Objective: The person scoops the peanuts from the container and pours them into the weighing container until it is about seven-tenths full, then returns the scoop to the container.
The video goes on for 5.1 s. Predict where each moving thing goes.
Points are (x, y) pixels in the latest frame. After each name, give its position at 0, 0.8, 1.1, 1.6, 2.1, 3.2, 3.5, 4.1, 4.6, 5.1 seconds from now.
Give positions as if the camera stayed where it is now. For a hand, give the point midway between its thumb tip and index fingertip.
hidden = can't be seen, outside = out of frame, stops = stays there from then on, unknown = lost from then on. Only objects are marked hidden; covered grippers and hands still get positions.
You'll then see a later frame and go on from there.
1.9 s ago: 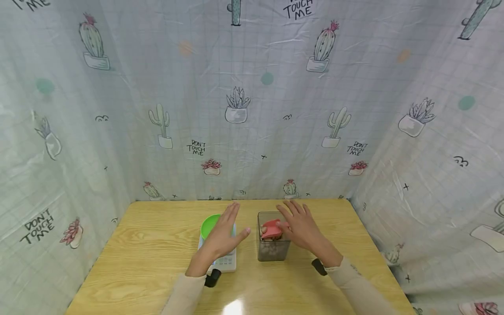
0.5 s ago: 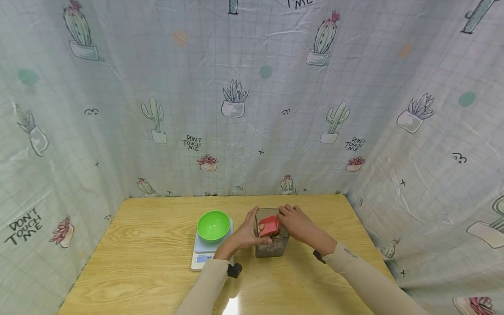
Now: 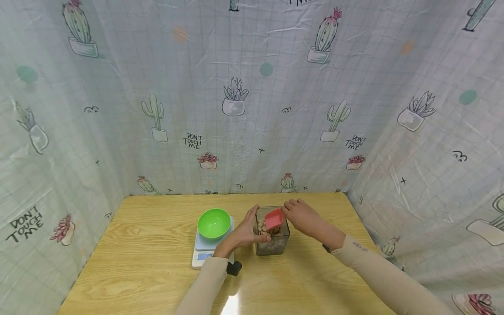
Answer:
red plastic scoop: (274, 219) (277, 217) (271, 222) (274, 226) (273, 226) (273, 222) (275, 220) (279, 213) (278, 206) (269, 201)
scoopful of peanuts: hidden hidden hidden hidden hidden (269, 223) (271, 221) (276, 213) (275, 205) (266, 201)
left hand: (263, 221) (265, 223) (265, 223) (264, 223) (264, 222) (264, 222) (264, 223) (264, 222) (256, 214) (241, 209)
right hand: (284, 214) (282, 214) (275, 217) (279, 221) (278, 223) (280, 222) (283, 221) (289, 216) (289, 207) (280, 201)

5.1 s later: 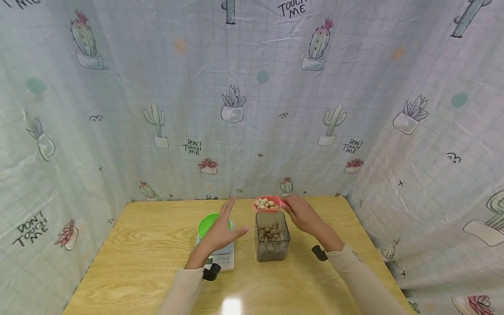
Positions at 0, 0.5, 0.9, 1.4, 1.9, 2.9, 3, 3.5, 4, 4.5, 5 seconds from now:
red plastic scoop: (268, 204) (251, 203) (235, 209) (228, 215) (225, 219) (226, 213) (227, 213) (237, 210) (257, 208) (276, 212) (275, 219)
scoopful of peanuts: (265, 204) (248, 203) (232, 209) (225, 216) (222, 220) (213, 233) stops
left hand: (240, 212) (220, 212) (208, 220) (209, 227) (209, 228) (208, 226) (207, 224) (211, 217) (226, 213) (255, 220) (266, 225)
right hand: (278, 205) (261, 204) (245, 208) (237, 214) (233, 218) (232, 209) (235, 210) (246, 209) (267, 210) (286, 213) (285, 216)

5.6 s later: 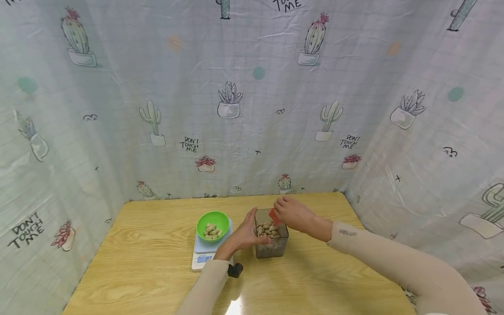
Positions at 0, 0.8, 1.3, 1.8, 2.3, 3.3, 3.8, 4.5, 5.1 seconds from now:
red plastic scoop: (275, 216) (270, 224) (267, 223) (269, 224) (269, 224) (271, 218) (275, 215) (275, 204) (256, 199)
scoopful of peanuts: hidden hidden hidden (262, 227) (261, 228) (265, 219) (271, 216) (270, 205) (250, 200)
left hand: (262, 223) (263, 224) (263, 223) (263, 223) (261, 223) (261, 222) (261, 221) (247, 211) (220, 208)
right hand: (279, 213) (275, 222) (272, 220) (274, 223) (274, 223) (279, 218) (286, 215) (286, 205) (266, 199)

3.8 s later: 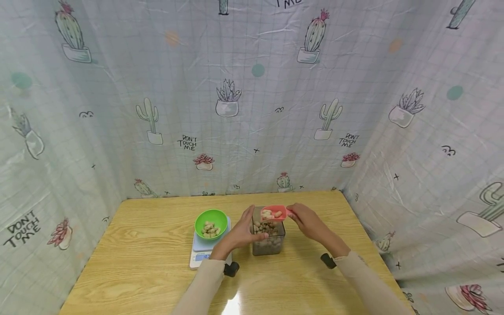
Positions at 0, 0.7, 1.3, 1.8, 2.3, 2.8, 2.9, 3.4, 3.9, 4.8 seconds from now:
red plastic scoop: (274, 214) (274, 203) (255, 198) (237, 201) (226, 210) (222, 214) (222, 214) (225, 207) (225, 209) (256, 203)
scoopful of peanuts: (269, 214) (269, 204) (249, 199) (232, 202) (222, 211) (219, 216) (219, 218) hidden hidden hidden
left hand: (260, 220) (246, 210) (219, 207) (205, 215) (205, 223) (206, 224) (206, 224) (206, 224) (204, 223) (216, 210)
right hand: (285, 214) (285, 203) (265, 198) (246, 201) (234, 208) (229, 210) (229, 210) (229, 202) (234, 206) (268, 203)

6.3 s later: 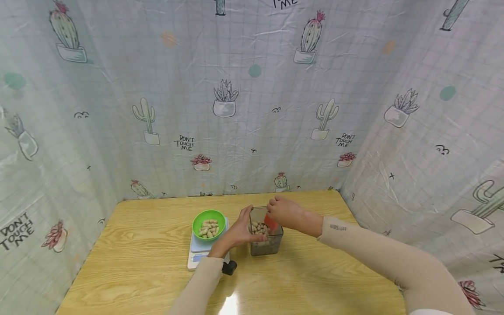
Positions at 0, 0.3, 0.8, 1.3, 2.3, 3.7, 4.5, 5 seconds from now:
red plastic scoop: (271, 220) (266, 223) (265, 227) (265, 227) (265, 223) (274, 212) (268, 199) (253, 198)
scoopful of peanuts: hidden hidden hidden hidden (262, 224) (272, 211) (266, 199) (251, 198)
left hand: (258, 220) (258, 221) (258, 221) (260, 222) (259, 221) (259, 220) (245, 207) (224, 204)
right hand: (274, 216) (270, 222) (269, 224) (270, 227) (273, 222) (284, 212) (278, 200) (264, 198)

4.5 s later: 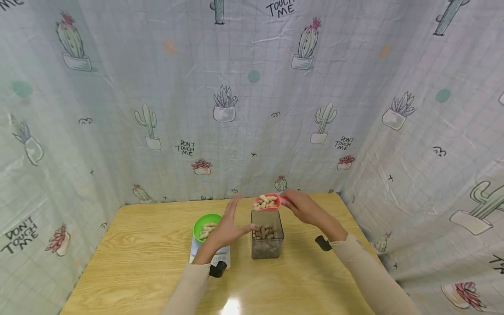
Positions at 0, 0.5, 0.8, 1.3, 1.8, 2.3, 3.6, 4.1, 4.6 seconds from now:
red plastic scoop: (268, 202) (253, 201) (240, 203) (227, 210) (222, 218) (219, 220) (227, 212) (235, 209) (257, 205)
scoopful of peanuts: (265, 201) (251, 201) (238, 202) (224, 210) (220, 218) (216, 223) hidden hidden hidden
left hand: (245, 209) (224, 207) (213, 208) (203, 220) (205, 226) (205, 227) (203, 221) (206, 217) (222, 214)
right hand: (278, 202) (264, 201) (251, 203) (237, 210) (230, 215) (225, 216) (234, 206) (243, 206) (266, 203)

